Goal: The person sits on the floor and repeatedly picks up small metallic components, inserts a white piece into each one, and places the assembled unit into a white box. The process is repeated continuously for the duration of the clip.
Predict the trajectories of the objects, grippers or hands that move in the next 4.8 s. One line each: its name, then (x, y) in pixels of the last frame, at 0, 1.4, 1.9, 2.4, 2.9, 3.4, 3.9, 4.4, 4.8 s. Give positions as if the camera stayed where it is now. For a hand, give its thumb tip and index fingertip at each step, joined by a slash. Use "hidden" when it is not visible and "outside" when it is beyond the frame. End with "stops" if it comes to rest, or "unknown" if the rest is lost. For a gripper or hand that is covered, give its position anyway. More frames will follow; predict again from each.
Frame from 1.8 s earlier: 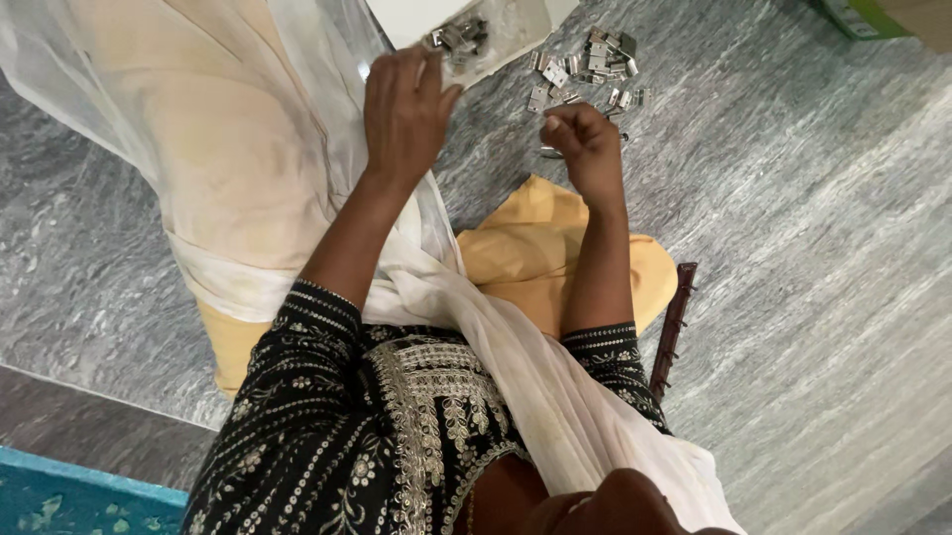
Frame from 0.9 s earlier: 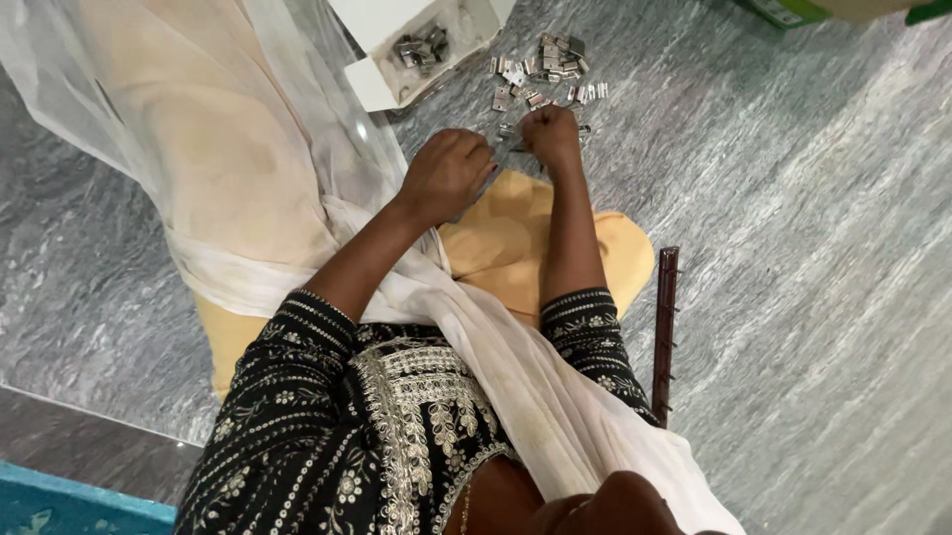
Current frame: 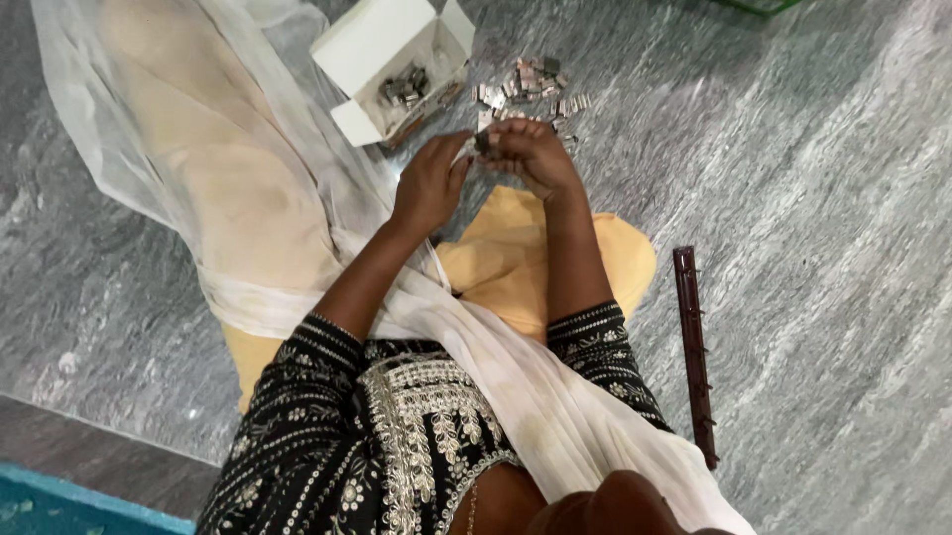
small silver metal hinge: (480, 141) (468, 157) (469, 163) (468, 160) (470, 163) (460, 153) (412, 101) hidden hidden
small silver metal hinge: hidden hidden (551, 182) (551, 182) (551, 182) (551, 182) (551, 182) (526, 162) (506, 146)
left hand: (468, 159)/(470, 133) (461, 154)/(448, 161) (465, 161)/(445, 180) (466, 159)/(450, 176) (464, 158)/(445, 177) (448, 147)/(436, 166) (421, 115)/(407, 123) (472, 164)/(460, 167) (481, 176)/(471, 176)
right hand: (500, 138)/(492, 134) (471, 170)/(483, 178) (472, 175)/(488, 182) (472, 170)/(487, 176) (472, 170)/(483, 178) (476, 158)/(477, 153) (561, 116)/(560, 103) (547, 173)/(554, 163) (510, 138)/(515, 144)

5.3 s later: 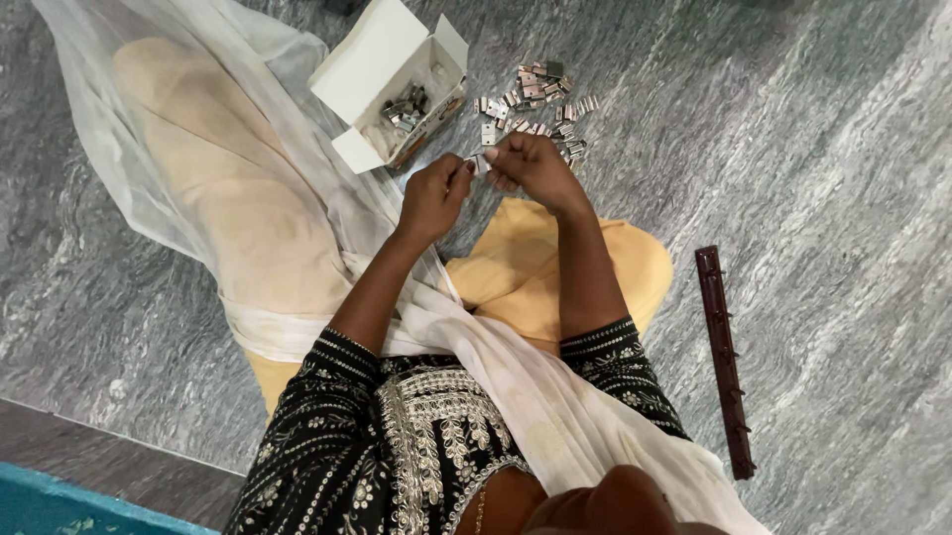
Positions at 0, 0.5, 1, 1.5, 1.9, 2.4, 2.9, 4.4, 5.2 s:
small silver metal hinge: (479, 162) (475, 163) (473, 167) (476, 161) (405, 112) hidden hidden hidden hidden
small silver metal hinge: (488, 134) (488, 134) (488, 134) (488, 134) (488, 134) (488, 134) (478, 139) (486, 166) (486, 162)
left hand: (471, 168)/(462, 179) (466, 168)/(460, 168) (465, 166)/(453, 190) (467, 159)/(455, 181) (418, 120)/(400, 121) (465, 172)/(459, 164) (462, 178)/(460, 170) (471, 158)/(465, 152) (475, 157)/(467, 147)
right hand: (491, 157)/(493, 167) (484, 173)/(488, 182) (477, 172)/(488, 182) (482, 165)/(489, 171) (526, 119)/(523, 121) (533, 118)/(530, 109) (487, 141)/(485, 128) (481, 158)/(489, 152) (485, 155)/(492, 150)

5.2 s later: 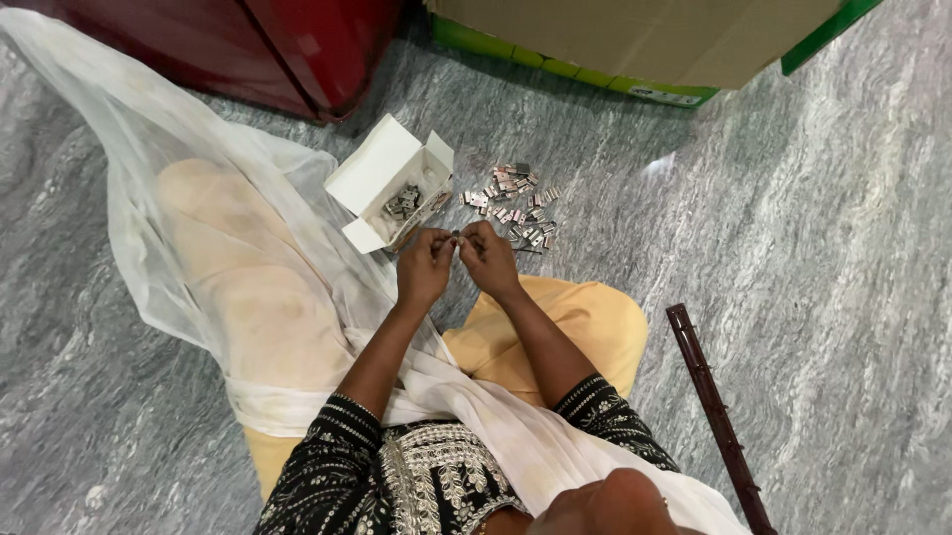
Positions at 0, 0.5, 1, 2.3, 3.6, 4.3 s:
left hand: (452, 242)/(445, 235) (446, 243)/(441, 247) (446, 247)/(441, 251) (457, 243)/(444, 258) (432, 259)/(408, 227) (464, 283)/(460, 256)
right hand: (460, 240)/(467, 236) (459, 244)/(464, 236) (456, 249)/(463, 246) (464, 254)/(473, 256) (562, 196)/(574, 184) (515, 218)/(511, 211)

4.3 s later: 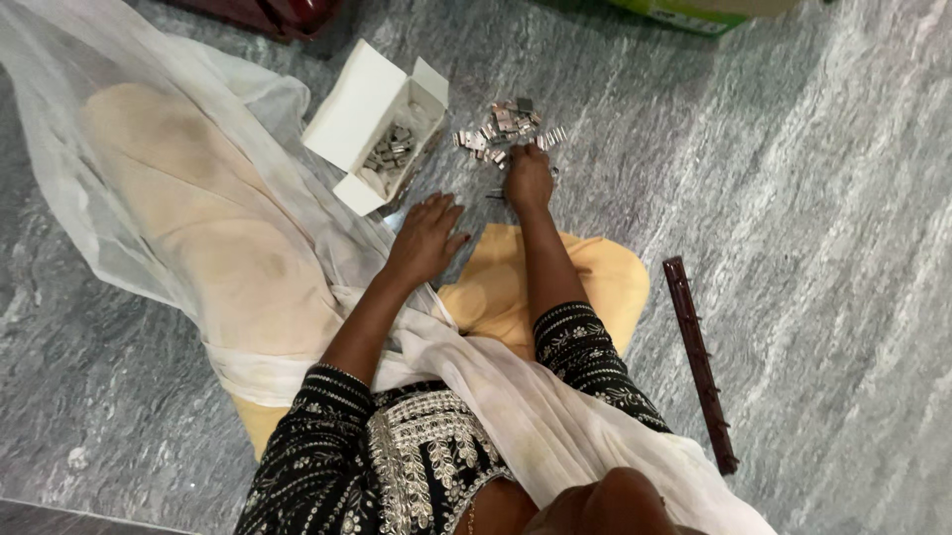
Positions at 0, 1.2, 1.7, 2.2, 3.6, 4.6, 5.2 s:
small silver metal hinge: hidden hidden (461, 199) (470, 203) (453, 184) (457, 164) (411, 139)
left hand: (464, 236)/(459, 206) (468, 230)/(465, 205) (466, 213)/(463, 185) (466, 207)/(467, 194) (445, 193)/(441, 189) (451, 175)/(447, 170) (414, 143)/(403, 145)
right hand: (517, 163)/(513, 154) (519, 153)/(516, 147) (475, 198)/(468, 190) (476, 191)/(472, 190) (488, 174)/(497, 155) (570, 132)/(650, 125) (608, 123)/(693, 139)

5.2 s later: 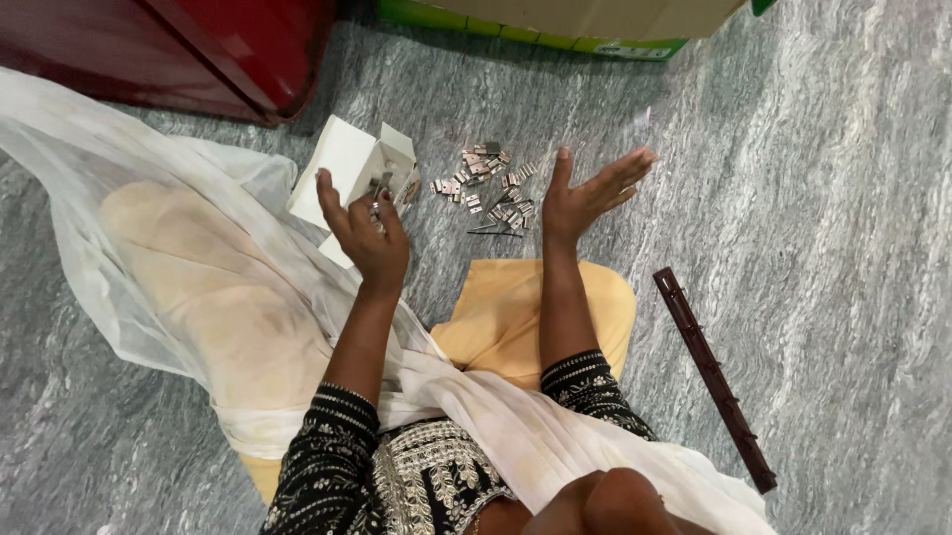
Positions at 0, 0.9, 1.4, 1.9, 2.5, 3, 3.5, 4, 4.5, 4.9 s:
small silver metal hinge: (379, 193) (443, 213) (410, 200) (410, 194) (437, 208) (445, 223) (448, 231) (449, 229) stops
left hand: (382, 197)/(373, 199) (441, 224)/(431, 223) (416, 209)/(406, 214) (411, 204)/(402, 211) (441, 220)/(436, 219) (443, 226)/(433, 236) stops
right hand: (561, 152)/(641, 154) (476, 199)/(507, 165) (520, 174)/(591, 157) (540, 171)/(618, 161) (466, 218)/(468, 202) (448, 233)/(453, 229) (449, 231)/(460, 240) (451, 230)/(457, 244) (451, 228)/(456, 240) (454, 227)/(461, 237)

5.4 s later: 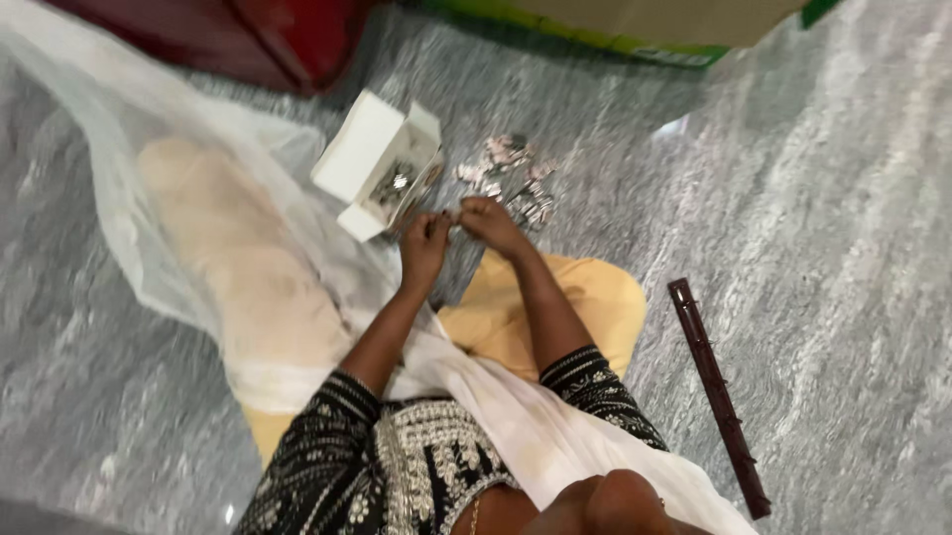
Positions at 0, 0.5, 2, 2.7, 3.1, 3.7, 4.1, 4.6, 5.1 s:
small silver metal hinge: (452, 218) (385, 171) hidden hidden hidden hidden hidden hidden hidden
left hand: (444, 217)/(443, 229) (387, 173)/(382, 168) outside outside/(477, 528) (474, 526)/(494, 516) (465, 220)/(461, 198) (455, 213)/(454, 192) (450, 209)/(446, 201) (456, 210)/(444, 221)
right hand: (457, 216)/(468, 226) (487, 183)/(490, 195) (546, 165)/(545, 172) (493, 202)/(493, 178) (498, 194)/(495, 186) (480, 216)/(479, 209) (472, 212)/(473, 208) (467, 212)/(468, 206) (462, 217)/(468, 209)

